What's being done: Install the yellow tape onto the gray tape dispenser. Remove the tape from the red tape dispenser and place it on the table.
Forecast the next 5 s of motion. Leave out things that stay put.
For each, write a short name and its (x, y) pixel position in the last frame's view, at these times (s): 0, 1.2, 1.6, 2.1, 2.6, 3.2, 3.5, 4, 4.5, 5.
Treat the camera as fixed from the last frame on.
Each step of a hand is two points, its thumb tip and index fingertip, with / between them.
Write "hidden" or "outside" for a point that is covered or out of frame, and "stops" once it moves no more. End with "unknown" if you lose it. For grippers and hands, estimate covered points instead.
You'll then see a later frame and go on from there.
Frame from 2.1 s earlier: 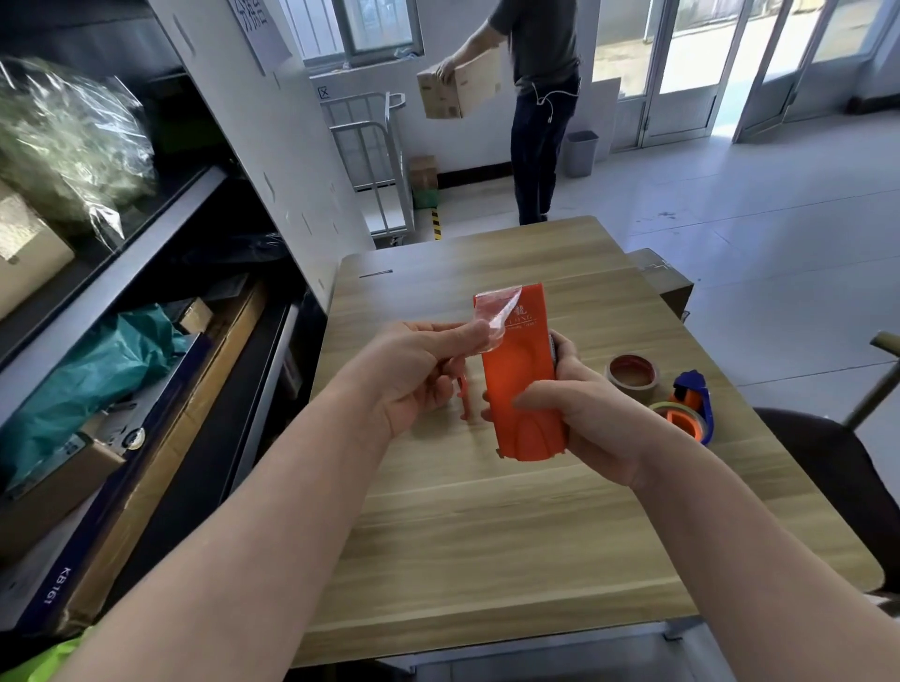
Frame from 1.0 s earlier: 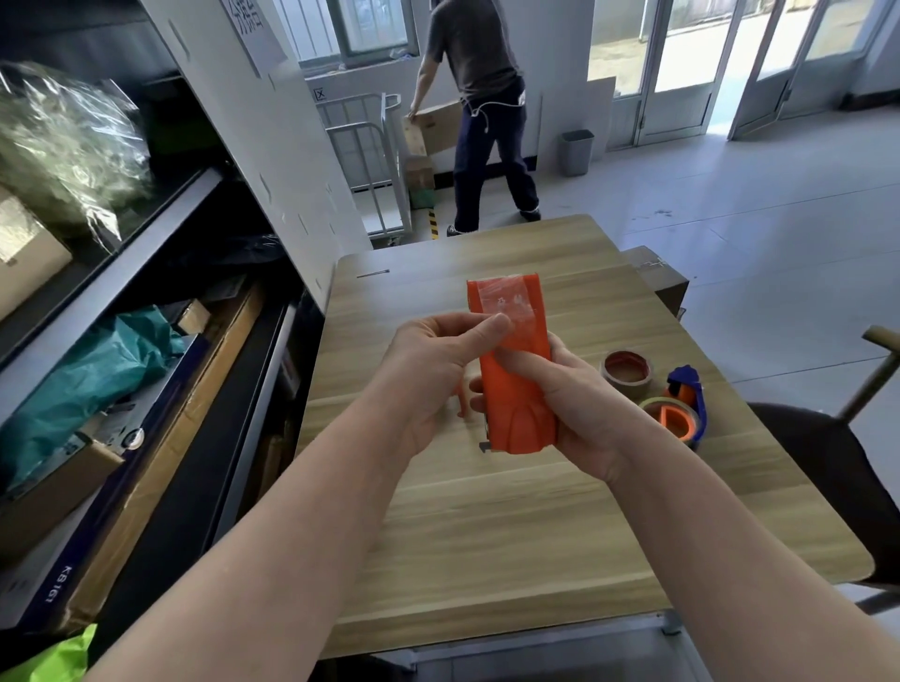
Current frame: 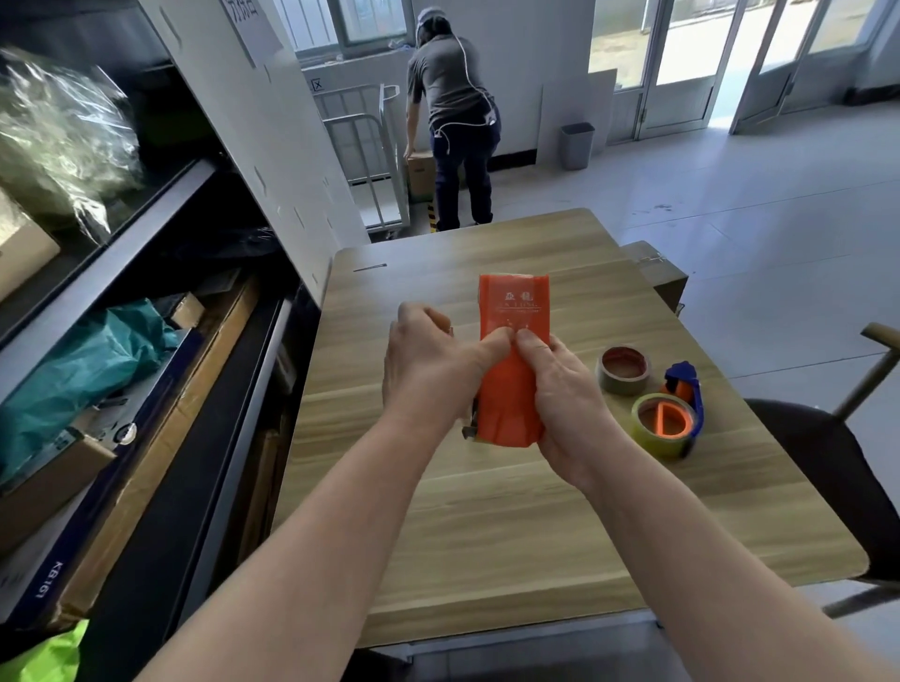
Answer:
orange and gray tape dispenser with yellow tape: (512, 363) (568, 430) (575, 425) (558, 392) (537, 438) (521, 396) (522, 394) (522, 394) (522, 394) (508, 435)
red tape dispenser: (437, 363) (437, 363) (437, 363) (437, 363) (437, 363) (437, 363) (437, 363) (442, 377) (415, 410) (401, 447)
clear tape roll with gray-white core: hidden (413, 380) (413, 380) (413, 380) (413, 380) (413, 380) (413, 380) (415, 393) (388, 433) (384, 472)
clear yellowish tape roll with blue-white core: hidden (575, 388) (575, 388) (575, 388) (575, 388) (575, 388) (575, 380) (575, 392) (571, 360) (571, 365)
left hand: (523, 323)/(450, 322) (500, 399)/(502, 392) (499, 404)/(500, 397) (519, 404)/(517, 398) (513, 430)/(513, 427) (491, 393)/(499, 387) (440, 386)/(446, 376) (430, 413)/(426, 409) (413, 437)/(415, 439) (408, 473)/(403, 482)
right hand: (518, 328)/(499, 330) (579, 471)/(578, 399) (582, 460)/(584, 397) (567, 413)/(555, 406) (547, 451)/(550, 452) (564, 403)/(566, 390) (547, 393)/(536, 393) (584, 406)/(571, 392) (563, 376)/(563, 360) (510, 467)/(492, 427)

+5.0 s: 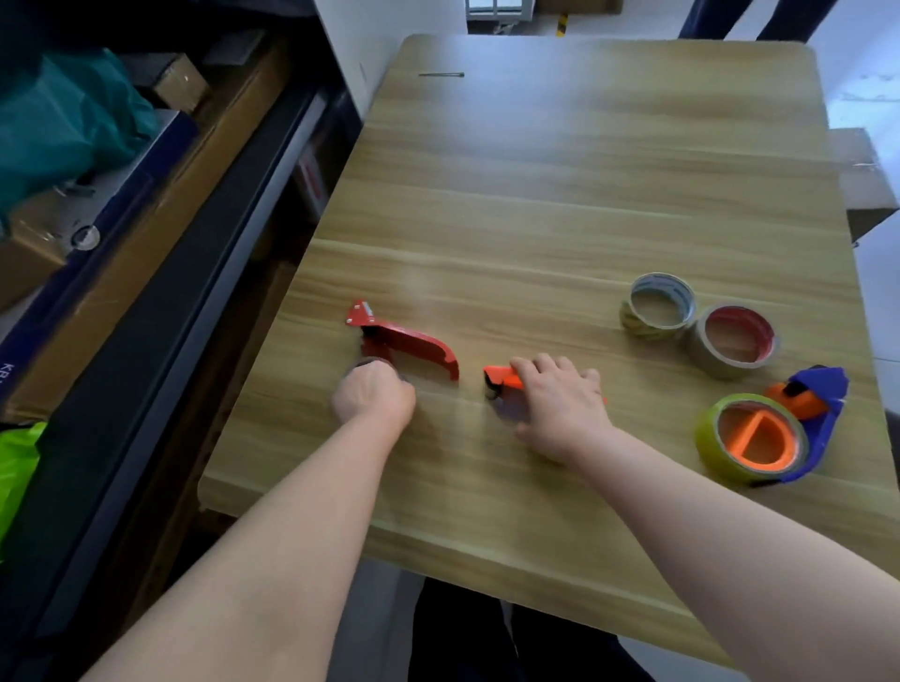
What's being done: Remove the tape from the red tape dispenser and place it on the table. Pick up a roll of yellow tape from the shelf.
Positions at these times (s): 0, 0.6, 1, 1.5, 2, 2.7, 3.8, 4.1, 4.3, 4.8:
orange and gray tape dispenser with yellow tape: (523, 394) (589, 397) stops
red tape dispenser: (398, 345) (385, 313) (434, 335) (507, 381) (608, 472) (676, 410) (451, 486) outside outside hidden
clear tape roll with gray-white core: (368, 368) (374, 352) (382, 331) (440, 384) (464, 405) (524, 297) (545, 304) stops
left hand: (394, 381)/(388, 385) (390, 358)/(375, 364) (378, 379)/(369, 365) (423, 384)/(426, 374) (413, 417)/(423, 429) (504, 310)/(502, 314) (331, 508)/(343, 480) outside unknown
right hand: (516, 419)/(514, 361) (457, 358)/(471, 307) (415, 319)/(422, 335) (463, 410)/(498, 359) (621, 446)/(630, 443) (656, 411)/(693, 398) (430, 608)/(430, 509) outside unknown

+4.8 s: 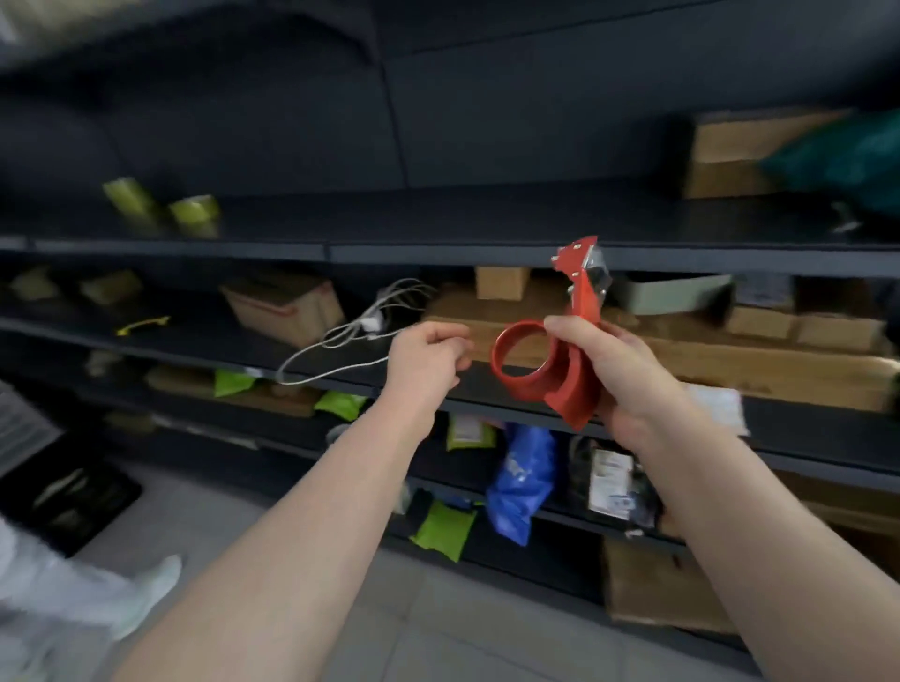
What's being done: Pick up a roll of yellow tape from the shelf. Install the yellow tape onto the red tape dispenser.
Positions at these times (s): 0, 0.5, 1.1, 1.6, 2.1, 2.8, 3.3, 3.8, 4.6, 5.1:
red tape dispenser: (562, 343) (341, 257) (283, 211) (238, 201) (239, 196) (432, 274) outside hidden outside outside
yellow tape roll: (195, 211) (195, 211) (195, 211) (192, 195) (222, 191) (491, 237) outside outside outside outside
left hand: (462, 340)/(472, 330) (253, 304)/(258, 291) (204, 228)/(196, 220) (190, 207)/(183, 190) (214, 201)/(211, 187) (471, 225)/(480, 216) outside outside outside outside
right hand: (541, 320)/(547, 325) (304, 235)/(322, 243) (248, 190)/(263, 201) (204, 186)/(222, 193) (217, 183)/(225, 191) (456, 256)/(455, 277) outside unknown

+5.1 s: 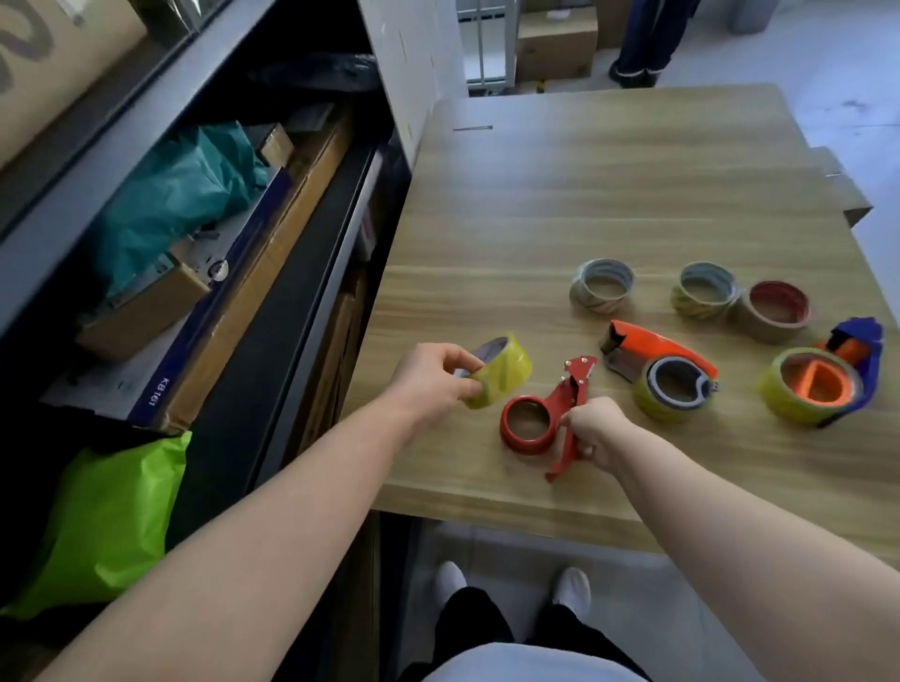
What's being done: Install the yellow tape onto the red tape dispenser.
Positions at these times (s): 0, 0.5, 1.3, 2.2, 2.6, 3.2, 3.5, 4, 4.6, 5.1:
red tape dispenser: (554, 418) (541, 419) (563, 413) (566, 303) (588, 276) (610, 239) (590, 235) (613, 237) (599, 277) (570, 295)
yellow tape roll: (496, 371) (498, 339) (533, 413) (519, 335) (528, 311) (559, 300) (545, 292) (562, 309) (555, 349) (585, 371)
left hand: (480, 393)/(486, 375) (485, 347)/(492, 335) (526, 434)/(536, 422) (519, 338)/(512, 286) (536, 300)/(510, 263) (544, 276)/(523, 232) (540, 262)/(532, 211) (549, 258)/(543, 239) (529, 221)/(516, 230) (540, 138)/(524, 159)
right hand: (567, 425)/(564, 424) (548, 367)/(537, 314) (571, 444)/(556, 439) (539, 363)/(523, 314) (548, 347)/(525, 292) (589, 315)/(565, 267) (569, 298)/(554, 257) (603, 267)/(547, 261) (580, 348)/(554, 323) (590, 384)/(544, 354)

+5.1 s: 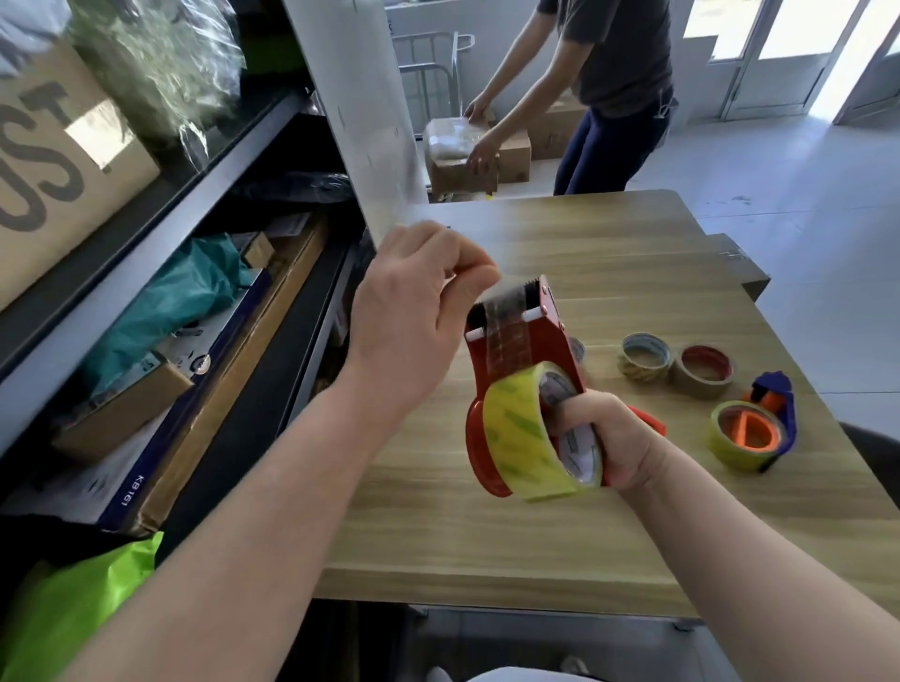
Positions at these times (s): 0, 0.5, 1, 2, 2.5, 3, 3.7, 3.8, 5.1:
red tape dispenser: (523, 373) (531, 373) (521, 371) (535, 355) (515, 382) (519, 350) (498, 313) (501, 324) (438, 402)
yellow tape roll: (540, 432) (526, 423) (493, 422) (518, 428) (520, 461) (507, 423) (455, 346) (462, 363) hidden
left hand: (489, 261)/(478, 272) (477, 256)/(476, 265) (480, 269)/(480, 275) (483, 237)/(486, 248) (479, 196)/(481, 206) (453, 300)/(455, 293) (472, 322)/(489, 294) (481, 333)/(480, 287) (448, 288)/(445, 303)
right hand: (548, 444)/(509, 421) (528, 414)/(485, 398) (515, 391)/(477, 380) (527, 430)/(472, 390) (519, 448)/(478, 413) (525, 401)/(484, 387) (492, 335)/(479, 305) (497, 351)/(484, 300) (478, 445)/(436, 342)

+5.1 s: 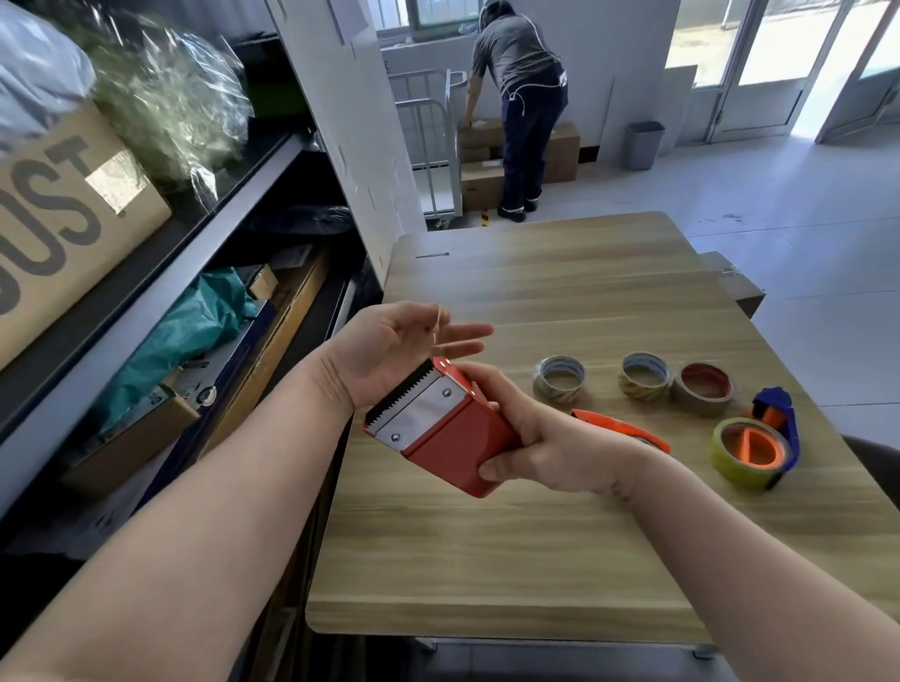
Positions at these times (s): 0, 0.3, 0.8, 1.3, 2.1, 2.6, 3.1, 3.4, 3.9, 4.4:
red tape dispenser: (443, 429) (489, 418) (488, 423) (516, 386) (512, 366) stops
left hand: (450, 318)/(447, 332) (424, 273)/(414, 280) (401, 227)/(397, 237) (495, 349)/(505, 339) (502, 315)/(488, 328) (498, 321)/(486, 325) (507, 324)/(491, 326) (507, 347)/(482, 349) (520, 347)/(489, 355) (520, 345)/(475, 349)
right hand: (484, 471)/(440, 370) (487, 455)/(479, 368) (482, 452)/(476, 377) (527, 353)/(486, 357) (503, 354)/(493, 324) (488, 380)/(488, 337) (505, 311)/(499, 319) (522, 307)/(487, 342) (500, 337)/(492, 341) (503, 333)/(496, 332)

